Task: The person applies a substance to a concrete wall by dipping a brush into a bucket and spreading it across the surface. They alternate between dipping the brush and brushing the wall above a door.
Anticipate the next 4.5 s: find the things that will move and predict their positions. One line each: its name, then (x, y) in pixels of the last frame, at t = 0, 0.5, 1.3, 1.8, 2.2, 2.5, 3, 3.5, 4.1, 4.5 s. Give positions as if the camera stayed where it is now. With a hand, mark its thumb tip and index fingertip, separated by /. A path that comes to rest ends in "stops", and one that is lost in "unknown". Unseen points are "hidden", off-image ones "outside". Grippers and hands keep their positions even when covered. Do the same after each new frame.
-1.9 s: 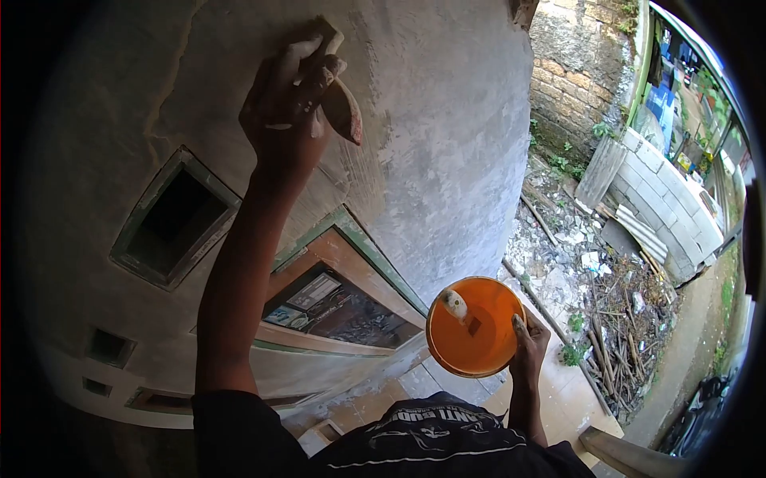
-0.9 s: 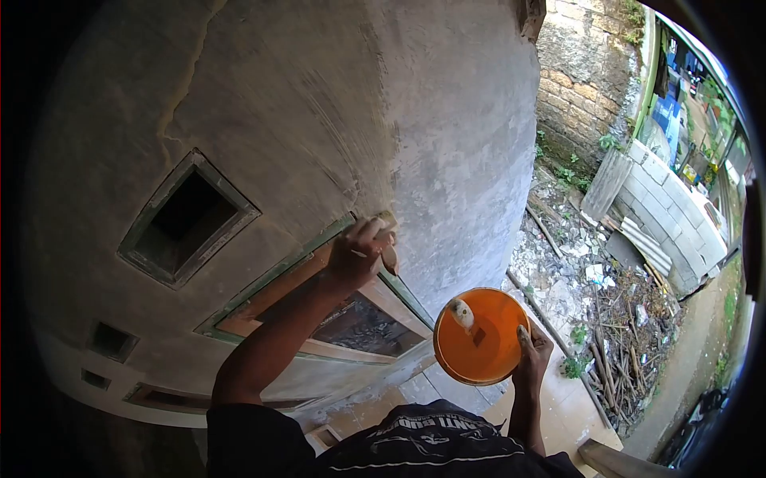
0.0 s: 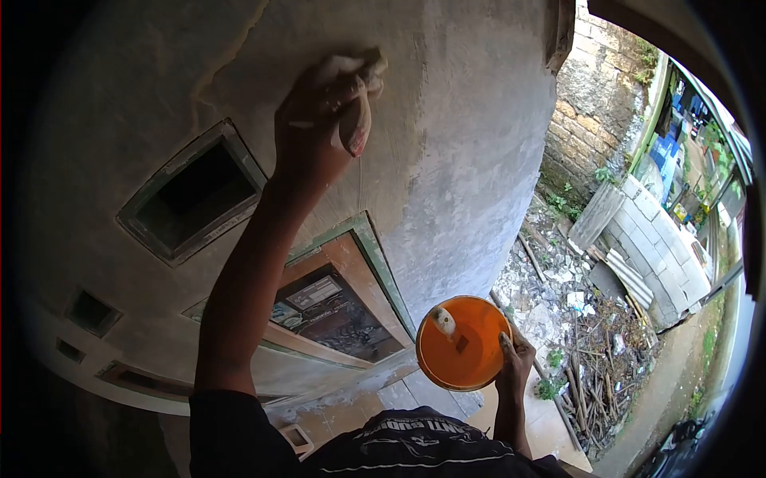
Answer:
wooden-handled paintbrush: (361, 93) (429, 279) (444, 345) (372, 336) (344, 338) (342, 335) (366, 203) (460, 179) (467, 180) (473, 20)
orange plastic bucket: (463, 343) (461, 343) (436, 348) (440, 345) (438, 349) (442, 349) (455, 345) (478, 346) stops
left hand: (355, 98)/(365, 89) (443, 286)/(438, 282) (450, 353)/(451, 341) (356, 328)/(356, 320) (337, 335)/(330, 321) (329, 331)/(327, 317) (383, 209)/(377, 191) (461, 179)/(469, 176) (461, 172)/(479, 163) (460, 32)/(487, 19)
right hand: (503, 334)/(499, 319) (500, 335)/(499, 322) (475, 334)/(474, 322) (479, 332)/(476, 321) (477, 334)/(475, 322) (481, 334)/(478, 322) (494, 336)/(490, 322) (516, 341)/(512, 328) stops

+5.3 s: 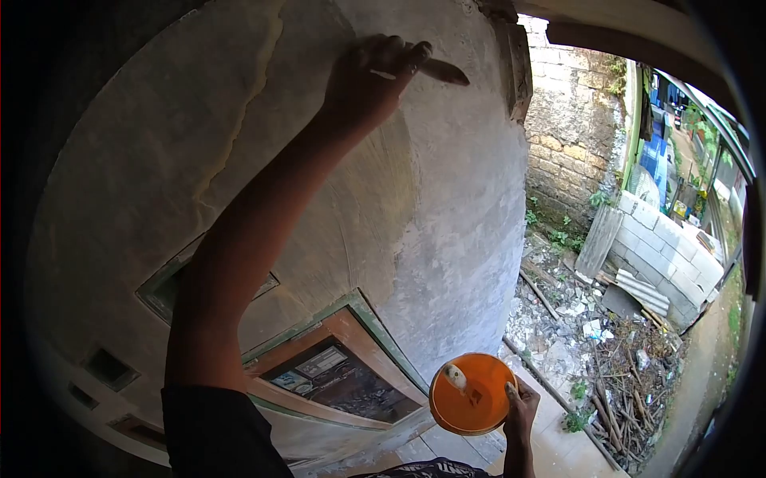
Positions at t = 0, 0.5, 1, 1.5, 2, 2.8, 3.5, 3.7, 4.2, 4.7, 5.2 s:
wooden-handled paintbrush: (419, 62) (415, 66) (415, 163) (390, 14) outside outside outside outside outside stops
left hand: (399, 66)/(423, 46) (409, 77)/(426, 55) (401, 180)/(431, 151) (379, 24)/(408, 6) outside outside outside outside outside outside outside

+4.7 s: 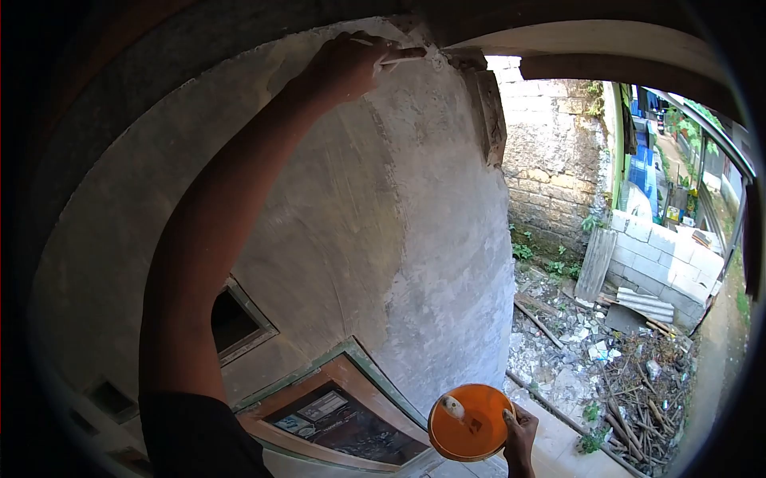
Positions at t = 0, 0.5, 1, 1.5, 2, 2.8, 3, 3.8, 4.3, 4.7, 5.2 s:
wooden-handled paintbrush: (383, 55) (382, 62) (420, 143) (375, 169) (366, 170) (351, 173) (398, 322) (354, 399) (435, 429) (439, 436) (365, 432)
orange plastic bucket: (470, 422) (473, 422) (470, 426) (470, 422) (472, 425) (468, 427) (467, 430) (441, 432) (432, 435) (429, 436) (438, 432)
left hand: (369, 63)/(401, 48) (369, 70)/(400, 46) (413, 158)/(421, 140) (378, 179)/(397, 164) (319, 126)/(323, 98) (345, 178)/(360, 163) (405, 333)/(406, 327) (349, 390)/(349, 390) (448, 431)/(443, 424) (451, 437)/(447, 430) (337, 417)/(342, 419)
right hand: (504, 413)/(501, 403) (507, 413)/(504, 402) (504, 416)/(502, 404) (504, 413)/(502, 401) (505, 416)/(503, 405) (501, 417)/(500, 406) (501, 419)/(498, 409) (471, 416)/(469, 410) (463, 419)/(463, 411) (461, 420)/(462, 411) (470, 416)/(468, 407)

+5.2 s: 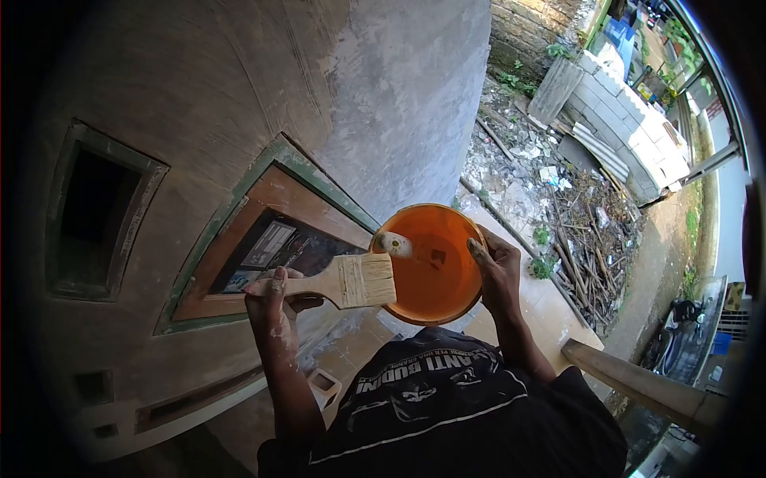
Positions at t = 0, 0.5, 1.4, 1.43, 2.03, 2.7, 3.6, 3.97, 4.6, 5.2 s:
wooden-handled paintbrush: (329, 283) (302, 290) hidden hidden hidden hidden hidden hidden hidden hidden
orange plastic bucket: (427, 264) (420, 270) (464, 254) (467, 252) (480, 250) (481, 246) (476, 242) (471, 243) (491, 245) (482, 253)
left hand: (285, 272)/(293, 272) (295, 287)/(286, 274) unknown
right hand: (470, 241)/(462, 225) (461, 244)/(454, 230) (508, 241)/(500, 225) (509, 241)/(502, 225) (522, 244)/(516, 228) (520, 239)/(515, 225) (518, 233)/(511, 220) (514, 232)/(506, 221) (530, 240)/(525, 225) (523, 246)/(518, 229)

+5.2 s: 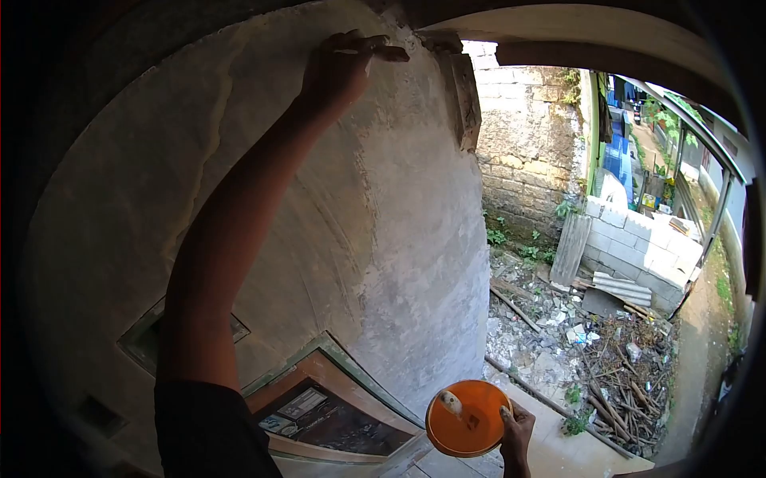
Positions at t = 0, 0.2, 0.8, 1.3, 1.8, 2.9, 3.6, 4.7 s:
wooden-handled paintbrush: (371, 50) (397, 132) (454, 393) (439, 424) (358, 423) (370, 401) (439, 29) (449, 40)
orange plastic bucket: (468, 418) (466, 419) (450, 420) (425, 429) (433, 424) (441, 424) (484, 418) (485, 415)
left hand: (367, 57)/(379, 51) (401, 142)/(410, 133) (456, 408)/(461, 401) (447, 426)/(445, 419) (327, 404)/(332, 406) (350, 395)/(359, 391) (432, 30)/(444, 18) (451, 35)/(446, 34)
right hand: (501, 409)/(499, 398) (500, 410)/(498, 398) (484, 403)/(481, 395) (458, 412)/(457, 403) (466, 408)/(465, 398) (474, 410)/(470, 400) (519, 410)/(517, 399) (519, 406)/(516, 399)

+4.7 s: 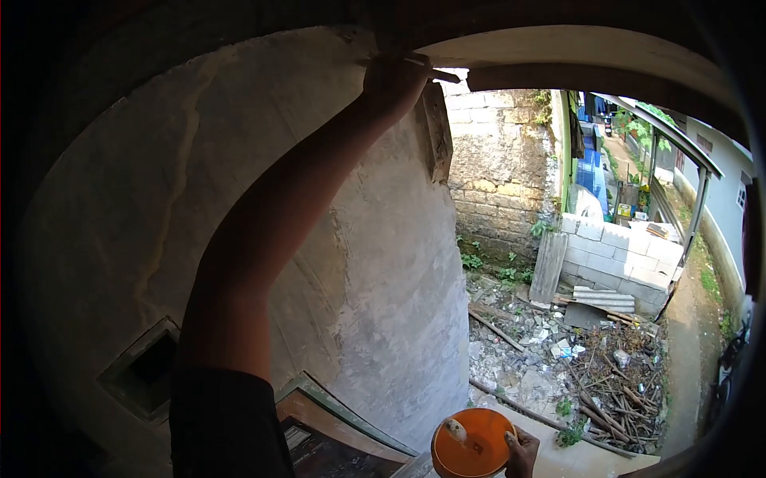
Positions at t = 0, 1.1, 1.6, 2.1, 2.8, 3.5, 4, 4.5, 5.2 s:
wooden-handled paintbrush: (419, 71) (408, 52) (424, 146) (403, 122) (390, 89) (371, 105) (339, 73) (333, 151) (416, 425)
orange plastic bucket: (473, 443) (475, 444) (470, 444) (467, 445) (473, 446) (465, 448) (460, 451) (456, 451) (436, 456)
left hand: (420, 66)/(416, 64) (401, 60)/(410, 47) (413, 158)/(420, 143) (404, 130)/(416, 118) (400, 100)/(410, 89) (377, 116)/(391, 100) (335, 89)/(346, 65) (330, 165)/(344, 131) (426, 429)/(425, 421)
right hand: (507, 433)/(504, 425) (509, 435)/(506, 425) (503, 435)/(500, 425) (499, 434)/(496, 425) (507, 437)/(504, 426) (498, 438)/(494, 428) (493, 440)/(490, 430) (488, 440)/(485, 429) (469, 438)/(465, 428)

